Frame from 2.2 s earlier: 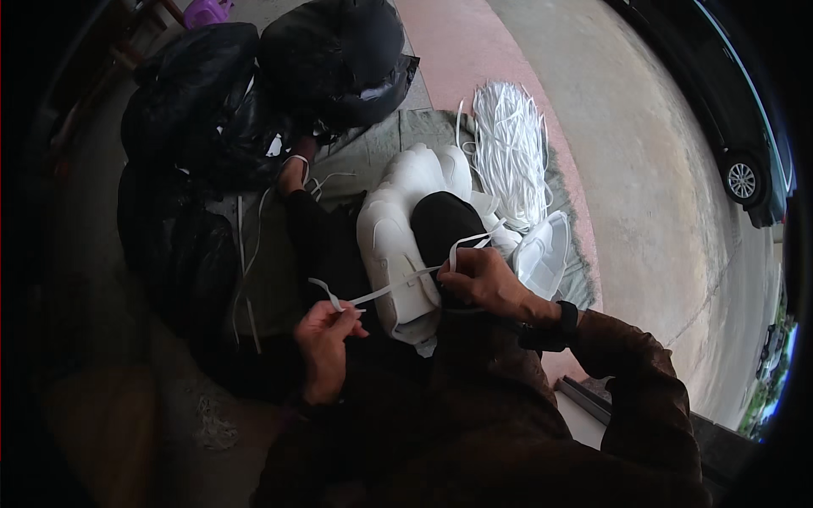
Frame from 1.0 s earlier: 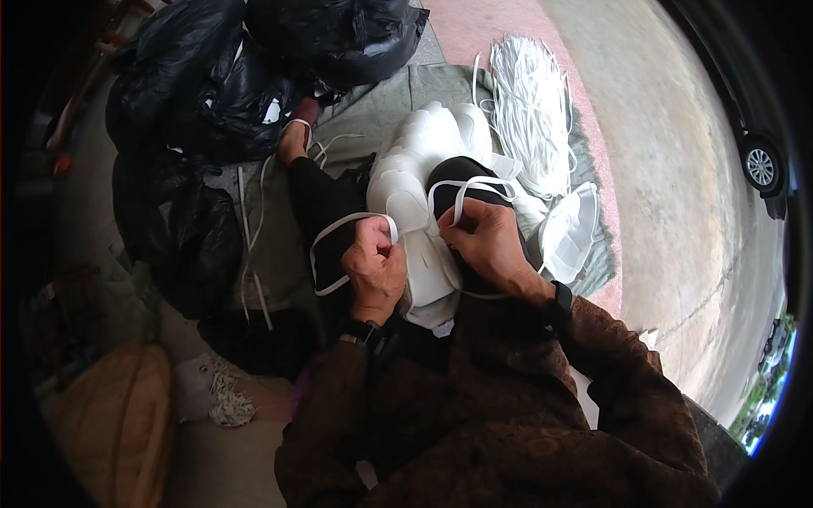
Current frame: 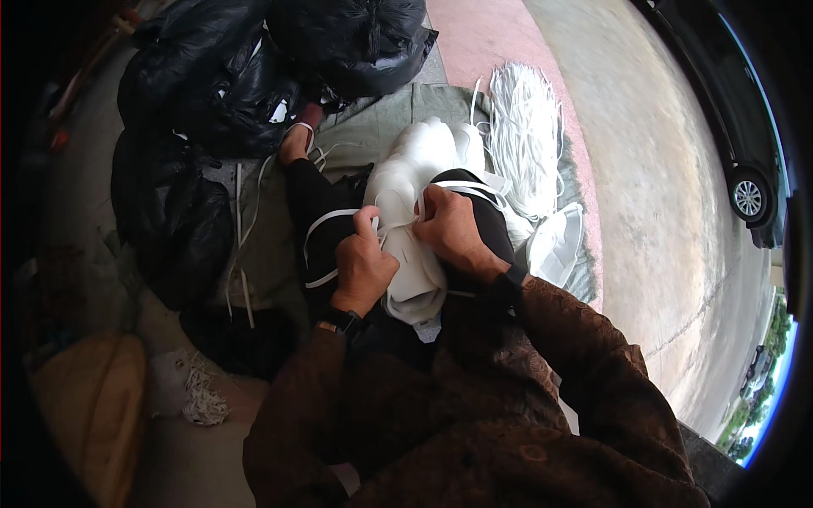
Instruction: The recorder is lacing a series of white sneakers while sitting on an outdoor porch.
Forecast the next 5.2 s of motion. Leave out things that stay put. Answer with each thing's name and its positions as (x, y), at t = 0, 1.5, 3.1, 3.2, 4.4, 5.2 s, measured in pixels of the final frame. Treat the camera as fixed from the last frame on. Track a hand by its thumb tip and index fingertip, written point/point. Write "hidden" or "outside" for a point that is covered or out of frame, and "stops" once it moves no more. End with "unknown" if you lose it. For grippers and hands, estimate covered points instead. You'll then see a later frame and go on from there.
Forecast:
white sneaker: (406, 248) (393, 243) (405, 241) (406, 241) (405, 233) (390, 239)
flat white shoelace: (400, 225) (379, 235) (408, 224) (409, 225) (404, 238) (464, 142)
left hand: (381, 249)/(372, 209) (390, 240)/(367, 219) (413, 236)/(398, 228) (414, 238)/(399, 229) (363, 248)/(383, 250) (446, 227)/(437, 199)
right hand: (425, 214)/(424, 209) (391, 238)/(394, 210) (419, 236)/(425, 231) (420, 236)/(424, 231) (398, 305)/(397, 294) outside

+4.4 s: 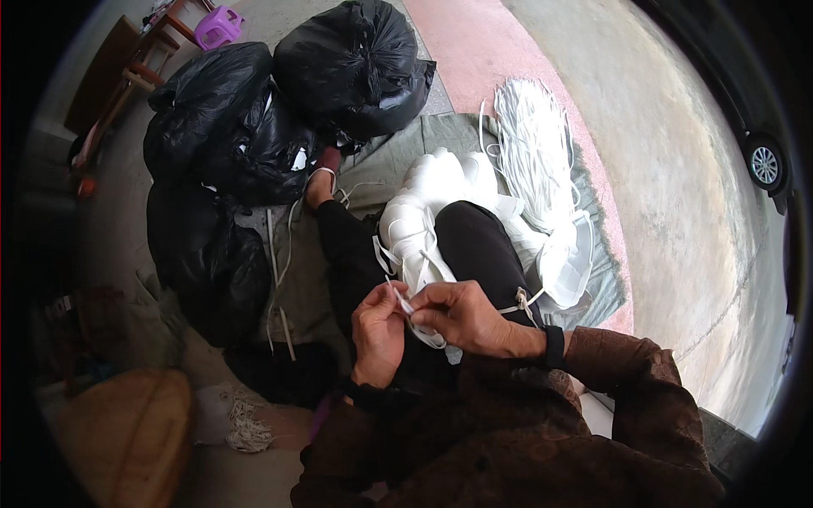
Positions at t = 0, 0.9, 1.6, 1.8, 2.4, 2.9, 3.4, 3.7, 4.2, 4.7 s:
white sneaker: (418, 264) (403, 271) (424, 276) (424, 276) (426, 278) (419, 279) (420, 277) (423, 277) (416, 278) (412, 271)
flat white shoelace: (417, 269) (452, 178) (416, 258) (420, 253) (413, 262) (408, 261) (417, 257) (426, 251) (408, 261) (405, 264)
left hand: (381, 282)/(400, 282) (449, 257)/(439, 232) (397, 283)/(373, 254) (403, 269)/(391, 268) (174, 333)/(174, 338) (310, 298)/(317, 296) (399, 281)/(396, 278) (403, 283)/(403, 275) (398, 282)/(390, 265) (395, 286)/(366, 254)
right hand: (414, 330)/(414, 321) outside (443, 257)/(443, 256) (448, 251)/(447, 250) (436, 259)/(439, 257) (434, 280)/(444, 258) (441, 270)/(442, 262) (444, 268)/(441, 260) (438, 274)/(430, 258) (423, 311)/(410, 289)

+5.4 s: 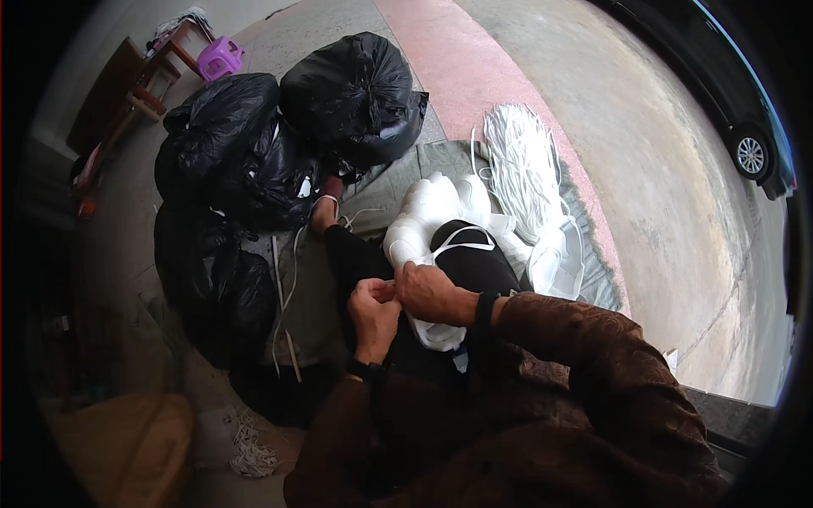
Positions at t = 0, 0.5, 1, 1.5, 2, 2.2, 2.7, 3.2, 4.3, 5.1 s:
white sneaker: (417, 273) (422, 277) (422, 278) (418, 282) stops
flat white shoelace: (423, 259) (435, 272) (417, 276) (417, 273) (408, 285) (411, 285) (413, 281) stops
left hand: (397, 293)/(384, 278) (421, 294)/(415, 292) (330, 325)/(325, 333) (410, 300)/(397, 282) (178, 377)/(184, 383) (286, 325)/(290, 320) (398, 291)/(392, 284) (400, 303)/(385, 274) (421, 311)/(431, 317) (371, 317)/(377, 317)
right hand: (406, 292)/(408, 283) (642, 187)/(646, 190) (440, 258)/(439, 246) (447, 277)/(450, 273) (440, 285)/(425, 274) (438, 289)/(429, 278) (439, 274)/(443, 273) (446, 288)/(439, 268) (432, 282)/(437, 280) (389, 407)/(379, 392)

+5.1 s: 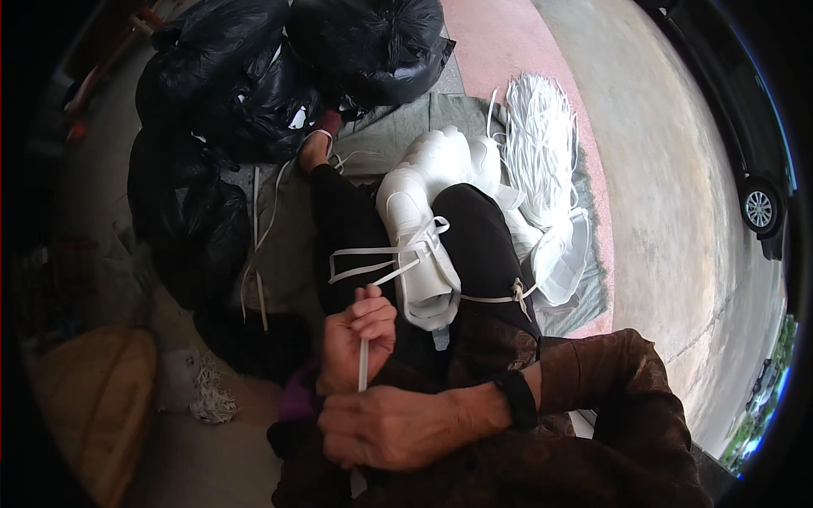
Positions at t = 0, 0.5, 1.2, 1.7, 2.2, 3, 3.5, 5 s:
flat white shoelace: (409, 250) (385, 260) (424, 247) (413, 250) (399, 254) (407, 244) (413, 246) (413, 256)
left hand: (358, 286)/(366, 288) (353, 334)/(316, 293) (413, 289)/(383, 235) (374, 251)/(356, 237) (207, 291)/(208, 279) (397, 261)/(394, 264) (409, 263)/(400, 237) (332, 301)/(326, 304)
right hand: (367, 394)/(358, 378) (405, 260)/(402, 242) (625, 224)/(627, 209) (420, 300)/(419, 283) (423, 305)/(421, 310) (422, 286)/(421, 297) (424, 288)/(422, 300) (460, 251)/(468, 240)

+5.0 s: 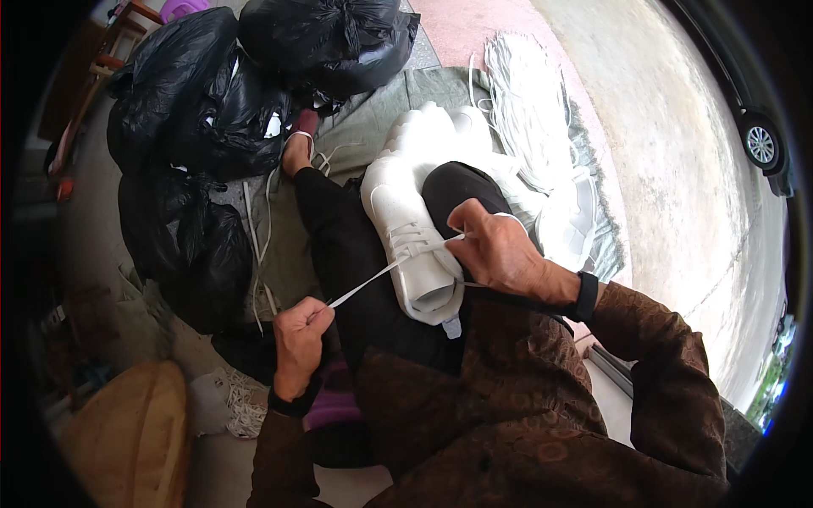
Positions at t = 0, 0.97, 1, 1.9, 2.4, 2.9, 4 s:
flat white shoelace: (412, 249) (418, 243) (415, 245) (410, 246) (406, 246) (411, 235) (357, 387)
left hand: (335, 309)/(330, 313) (166, 317)/(172, 317) (162, 325)/(167, 326) (388, 263)/(370, 258) (392, 279)/(371, 248) (392, 278)/(391, 260) (473, 305)/(480, 322)
right hand: (460, 237)/(467, 222) (459, 234)/(455, 232) (456, 236)/(450, 234) (445, 242)/(436, 233) (449, 254)/(441, 233) (446, 260)/(441, 239) (413, 474)/(413, 478)

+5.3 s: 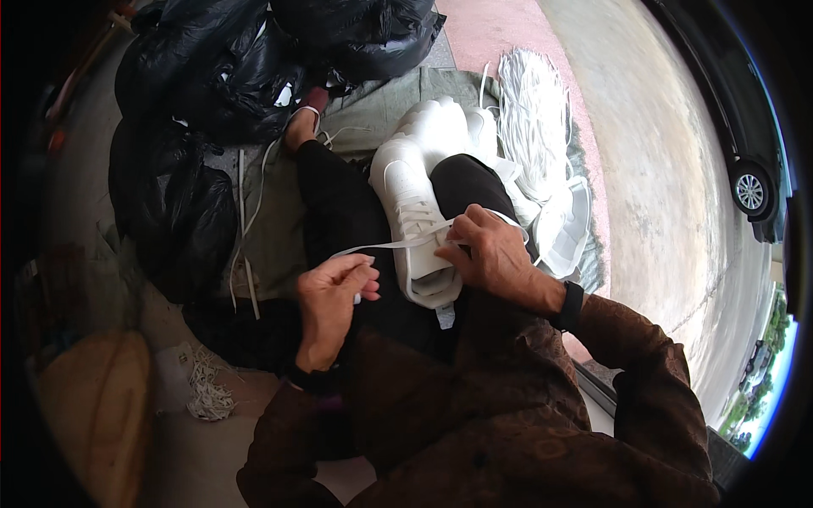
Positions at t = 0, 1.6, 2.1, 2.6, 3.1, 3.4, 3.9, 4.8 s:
left hand: (357, 260)/(361, 253) (395, 264)/(373, 238) (350, 287)/(366, 309) (402, 262)/(385, 257) (213, 276)/(226, 286) (284, 260)/(294, 257) (393, 275)/(390, 279) (398, 262)/(398, 262)
right hand: (444, 252)/(457, 238) (409, 264)/(407, 251) (480, 230)/(491, 234) (461, 238)/(451, 229) (478, 251)/(480, 249) (580, 197)/(586, 210) (496, 234)/(501, 228) (452, 264)/(443, 248)

